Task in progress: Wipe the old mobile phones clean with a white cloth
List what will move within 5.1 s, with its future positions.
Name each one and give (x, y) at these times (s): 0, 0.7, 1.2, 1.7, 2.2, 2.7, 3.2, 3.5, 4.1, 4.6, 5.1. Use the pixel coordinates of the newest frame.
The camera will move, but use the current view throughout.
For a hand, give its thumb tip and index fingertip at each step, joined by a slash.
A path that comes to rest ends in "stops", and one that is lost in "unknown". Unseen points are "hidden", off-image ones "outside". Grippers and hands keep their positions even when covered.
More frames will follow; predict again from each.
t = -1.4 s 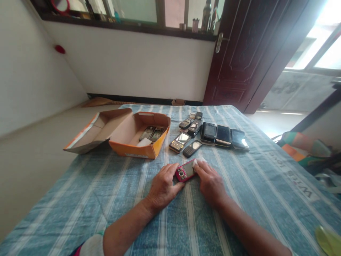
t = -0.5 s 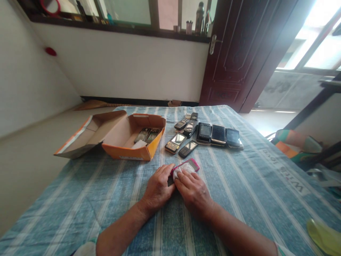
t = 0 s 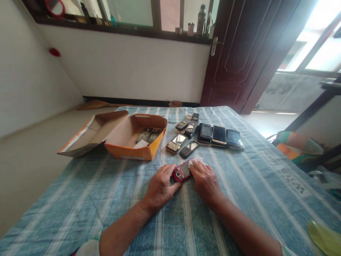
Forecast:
white cloth: (193, 164) (189, 165) (180, 170) (180, 163) (182, 170) (192, 162) (185, 165) (190, 163) (192, 164) (192, 160) (185, 160)
left hand: (178, 182)/(178, 167) (178, 182)/(178, 168) (176, 179)/(178, 167) (175, 178)/(178, 162) (177, 177)/(177, 162) (178, 180)/(177, 163) (179, 179)/(177, 164) (180, 179)/(178, 165) (182, 175)/(174, 175) (183, 175)/(175, 175) (181, 176)/(178, 162)
right hand: (194, 170)/(189, 168) (192, 171)/(185, 169) (179, 181)/(174, 178) (174, 173)/(175, 176) (179, 180)/(179, 181) (194, 169)/(190, 168) (184, 175)/(182, 176) (193, 169)/(187, 168) (196, 165)/(188, 162) (197, 163)/(189, 160) (189, 171)/(181, 165)

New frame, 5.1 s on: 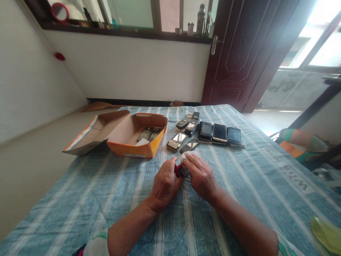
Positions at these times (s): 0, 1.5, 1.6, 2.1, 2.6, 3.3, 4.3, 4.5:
red mobile phone: (181, 168) (185, 170) (186, 168) (182, 171) (185, 169) (189, 163) (192, 159) (192, 158)
white cloth: (185, 156) (191, 156) (193, 156) (183, 160) (192, 160) (196, 162) stops
left hand: (181, 173)/(178, 159) (181, 174)/(180, 157) (181, 175)/(180, 156) (179, 175)/(179, 157) (180, 176)/(179, 158) (188, 167)/(188, 164) (189, 160)/(189, 165) (189, 159)/(189, 164)
right hand: (189, 167)/(181, 162) (194, 161)/(187, 163) (198, 160)/(189, 159) (188, 168)/(180, 165) (197, 161)/(188, 160) (198, 158)/(193, 154) stops

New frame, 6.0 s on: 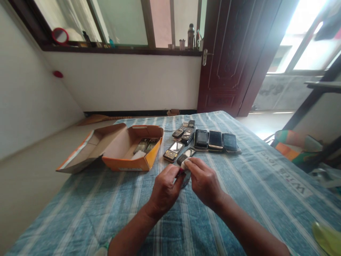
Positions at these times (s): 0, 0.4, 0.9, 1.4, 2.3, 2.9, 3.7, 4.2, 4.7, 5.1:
red mobile phone: (182, 173) (181, 173) (183, 170) (179, 174) (184, 170) (181, 172) (176, 182) (180, 178) (179, 181) (176, 182)
white cloth: (185, 166) (185, 163) (190, 167) (184, 164) (192, 179) (189, 167) (182, 170) (175, 175) (185, 166) (179, 172)
left hand: (182, 173)/(183, 178) (182, 172)/(182, 178) (183, 173)/(183, 174) (182, 172)/(181, 180) (181, 173)/(181, 176) (182, 175)/(184, 174) (174, 185)/(176, 187) (173, 184)/(172, 192) (175, 185)/(176, 188) (174, 185)/(175, 189)
right hand: (192, 168)/(182, 168) (190, 170)/(180, 166) (195, 165)/(186, 163) (189, 172)/(178, 168) (192, 169)/(184, 168) (196, 168)/(186, 165) (187, 176)/(178, 174) (178, 185)/(172, 179) (189, 174)/(180, 170) (184, 179)/(177, 174)

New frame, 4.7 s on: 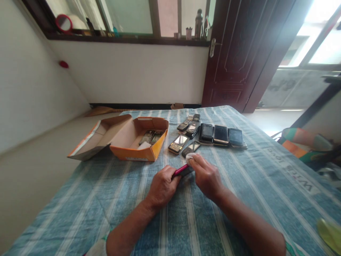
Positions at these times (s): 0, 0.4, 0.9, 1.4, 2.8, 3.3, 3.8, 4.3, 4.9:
white cloth: (190, 158) (184, 163) (190, 159) (187, 162) (188, 164) stops
left hand: (179, 175)/(180, 178) (178, 176)/(179, 179) (177, 176)/(179, 179) (178, 176)/(180, 180) (155, 158)/(156, 146) (158, 169)/(152, 156) (159, 165)/(155, 152) (141, 151)/(143, 146) (144, 158)/(141, 154)
right hand: (194, 165)/(185, 161) (189, 170)/(181, 165) (195, 165)/(187, 161) (193, 169)/(184, 163) (194, 175)/(186, 167) unknown

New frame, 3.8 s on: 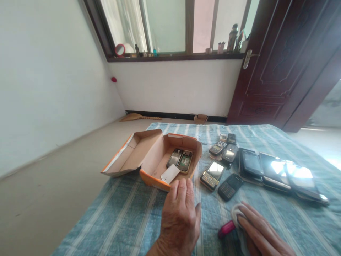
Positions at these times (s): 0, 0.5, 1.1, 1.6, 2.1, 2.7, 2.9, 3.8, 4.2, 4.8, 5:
white phone back cover: (170, 174) (170, 174) (175, 172) (172, 164) (182, 162) hidden hidden hidden hidden hidden hidden
white smartphone: (185, 161) (185, 161) (185, 161) (185, 161) (185, 161) (187, 159) (187, 159) (187, 155) (180, 156) stops
left hand: (195, 202)/(191, 182) (178, 183)/(180, 174) (174, 183)/(172, 175) (168, 167)/(169, 168) (179, 162)/(180, 163) (188, 171)/(184, 165) (187, 170)/(186, 165) (185, 164)/(186, 162) (173, 160)/(177, 160) stops

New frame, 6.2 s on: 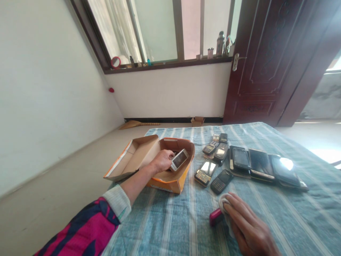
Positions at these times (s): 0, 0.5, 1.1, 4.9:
white smartphone: (180, 159) (182, 158) (182, 157) (181, 166)
left hand: (171, 165)/(176, 162) (172, 164)/(177, 162) (175, 166)/(179, 164) (180, 158)/(178, 157)

